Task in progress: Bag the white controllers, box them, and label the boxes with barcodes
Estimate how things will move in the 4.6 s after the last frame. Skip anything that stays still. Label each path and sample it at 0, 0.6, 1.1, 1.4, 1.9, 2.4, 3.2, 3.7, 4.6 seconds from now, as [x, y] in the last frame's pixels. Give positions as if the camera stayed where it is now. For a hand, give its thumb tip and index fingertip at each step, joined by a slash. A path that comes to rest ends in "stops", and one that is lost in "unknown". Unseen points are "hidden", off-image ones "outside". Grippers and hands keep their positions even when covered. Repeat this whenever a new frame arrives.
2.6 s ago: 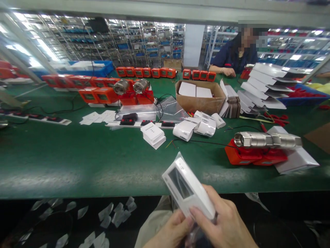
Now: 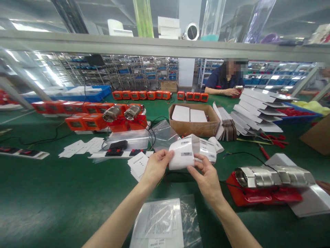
strip of barcode labels: [183, 153] [183, 151] [183, 150] [188, 151] [187, 149] [183, 148] [184, 141] stops
left hand: [176, 151]/[173, 161] [176, 142]/[175, 148] [176, 133]/[175, 140] [184, 154]/[183, 154] [184, 160]/[182, 159] [180, 153]/[181, 153] [192, 156]/[188, 164] stops
right hand: [188, 166]/[191, 155] [188, 165]/[189, 158] [187, 166]/[186, 167] [193, 158]/[192, 156] [195, 156]/[192, 155] [190, 165]/[191, 161] [191, 161]/[192, 159] [192, 160]/[193, 157] [193, 161]/[192, 159]

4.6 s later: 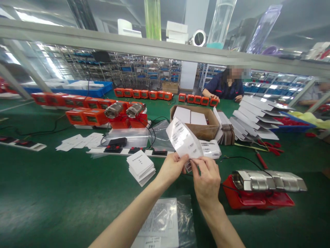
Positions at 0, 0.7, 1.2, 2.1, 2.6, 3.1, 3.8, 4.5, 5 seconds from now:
white controller in clear bag: [161, 225] [161, 225] [161, 225] [161, 225] [161, 225] [161, 225] [161, 225] [155, 230] [159, 237]
strip of barcode labels: [185, 142] [182, 147] [192, 169] stops
small barcode sticker: hidden hidden hidden [294, 39] [129, 139] [128, 144] [115, 169] [44, 208] [60, 217]
white cardboard box: [261, 103] [261, 103] [266, 100] [171, 130] [144, 187] [150, 192] [136, 207] [63, 218] [73, 226]
left hand: [190, 155]/[189, 164] [175, 159]/[170, 158] unknown
right hand: [193, 162]/[192, 160] [272, 136]/[278, 128] [279, 102]/[284, 96] [249, 86]/[275, 56] [148, 128]/[151, 141] [135, 135]/[139, 149] [162, 156]/[183, 142] outside/[175, 196] [184, 239]/[181, 224]

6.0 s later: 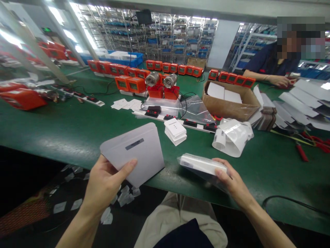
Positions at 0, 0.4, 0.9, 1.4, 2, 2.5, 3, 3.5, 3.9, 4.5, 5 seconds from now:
white controller in clear bag: [204, 169] [205, 169] [207, 169] [205, 168] [235, 172] [237, 193] [224, 194] [221, 179] [227, 173] [217, 163] [218, 163]
white cardboard box: [136, 154] [137, 155] [140, 158] [138, 158] [171, 180] [175, 177] [183, 180] [199, 173] [207, 169] [205, 163] [205, 161]
left hand: [134, 158]/[126, 147] [135, 158]/[128, 147] [136, 159]/[130, 147] [137, 160]/[129, 147] [180, 212]/[193, 179] [189, 213]/[203, 166] [200, 222]/[211, 162] [207, 203]/[212, 146] [219, 195]/[217, 141] [216, 178]/[206, 140] [217, 179]/[208, 142]
right hand: [216, 169]/[213, 162] [218, 166]/[213, 162] [218, 164]/[213, 162] [218, 164]/[212, 163] [250, 170]/[242, 166] [262, 208]/[242, 175] [221, 213]/[234, 173] [227, 197]/[233, 166] [231, 171]/[228, 150] [222, 166]/[218, 140] [221, 160]/[215, 136]

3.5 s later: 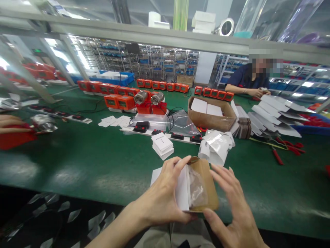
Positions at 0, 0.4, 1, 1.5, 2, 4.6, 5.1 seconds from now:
white controller in clear bag: [196, 189] [199, 182] [192, 174] [194, 173] hidden hidden hidden
white cardboard box: [180, 186] [188, 181] [185, 175] [186, 173] [181, 175] hidden hidden
orange motorized valve: hidden hidden [98, 138] [98, 138] [98, 138] [98, 138] [105, 139]
left hand: [190, 217]/[191, 159] [201, 207]/[194, 153] [197, 190]/[186, 153] [199, 191]/[188, 155] [197, 188]/[175, 152] [94, 166]/[94, 150] [101, 149]/[112, 132]
right hand: [205, 208]/[209, 176] [208, 181]/[206, 161] [199, 177]/[195, 152] [197, 172]/[193, 149] [189, 173]/[182, 154] unknown

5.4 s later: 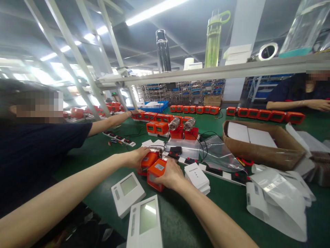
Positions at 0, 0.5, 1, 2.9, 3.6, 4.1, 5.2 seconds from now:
orange motorized valve: [141, 154] [128, 124] [288, 239] hidden hidden outside outside
white controller with screen: [128, 193] [128, 193] [128, 193] [134, 200] [158, 212] [192, 225] [205, 244]
white controller with screen: [145, 225] [145, 225] [145, 225] [145, 225] outside outside outside
right hand: [154, 181]/[165, 163] [160, 200]/[165, 154] unknown

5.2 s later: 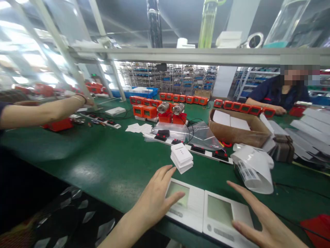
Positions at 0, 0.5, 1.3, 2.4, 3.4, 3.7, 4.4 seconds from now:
white controller with screen: [228, 220] [228, 220] [228, 220] [228, 220] [228, 220] [234, 220] outside
white instruction leaflet: [181, 153] [181, 153] [187, 146] [189, 140] [236, 180] [250, 192] [305, 233]
white instruction leaflet: hidden hidden [179, 152] [177, 147] [178, 201] [173, 196] [173, 196]
left hand: [180, 193]/[176, 170] [168, 174]/[168, 165] [174, 146]/[173, 144] [168, 142]/[168, 143] [184, 202]/[179, 183] outside/[216, 195] [216, 230]/[233, 225]
right hand: [237, 220]/[231, 186] [180, 154]/[187, 156] [190, 148]/[192, 149] [193, 143]/[193, 145] [245, 183]/[239, 190] [262, 196]/[257, 208] [310, 242]/[294, 239]

